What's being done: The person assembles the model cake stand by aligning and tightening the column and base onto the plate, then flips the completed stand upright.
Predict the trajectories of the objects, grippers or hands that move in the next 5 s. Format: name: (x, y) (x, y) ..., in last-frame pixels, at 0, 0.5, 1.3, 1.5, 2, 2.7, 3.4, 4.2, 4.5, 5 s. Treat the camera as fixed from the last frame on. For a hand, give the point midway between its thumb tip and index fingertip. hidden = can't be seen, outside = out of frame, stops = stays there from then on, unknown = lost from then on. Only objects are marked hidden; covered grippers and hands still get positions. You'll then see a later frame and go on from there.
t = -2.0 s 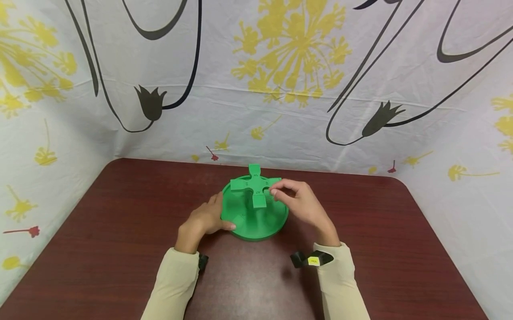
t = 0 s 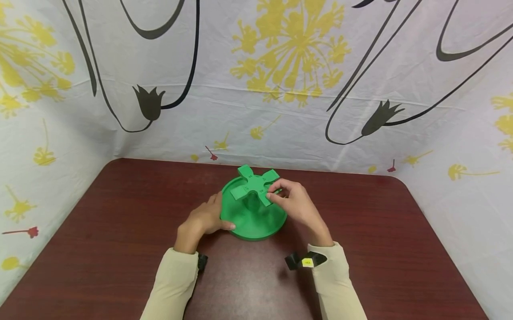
right hand: (272, 195) (269, 197) (277, 180) (278, 182) (276, 186) (272, 191) (266, 195) (277, 178) (273, 181) (278, 180)

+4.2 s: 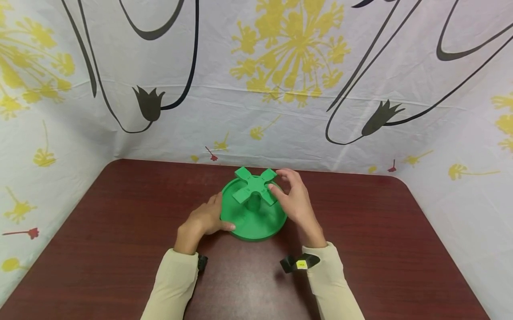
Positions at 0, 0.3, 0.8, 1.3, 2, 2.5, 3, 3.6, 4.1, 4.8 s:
right hand: (277, 178) (273, 181) (278, 181) (277, 183) (276, 186) (272, 192) (267, 195) (264, 197) (273, 181) (270, 183)

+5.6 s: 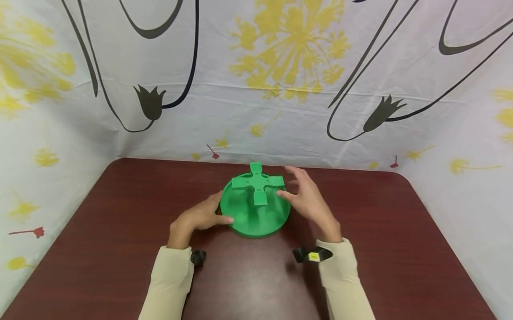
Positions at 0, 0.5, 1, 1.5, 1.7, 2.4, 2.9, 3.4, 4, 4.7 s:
green cross-shaped base: (258, 181) (258, 181) (257, 183) (263, 173) (262, 169) (265, 157) (263, 150) (265, 149) hidden hidden
round green plate: (256, 208) (256, 208) (255, 209) (260, 206) (260, 205) (264, 197) (260, 186) (266, 179) (268, 180) (267, 184)
short green column: hidden hidden hidden (259, 196) (260, 192) (264, 179) (261, 166) hidden hidden hidden
left hand: (232, 204) (234, 203) (235, 205) (239, 200) (237, 198) (238, 187) (231, 185) (236, 179) (237, 180) (239, 183)
right hand: (285, 180) (291, 199) (286, 208) (292, 204) (294, 202) (299, 195) (297, 192) (303, 182) (309, 176) (308, 176)

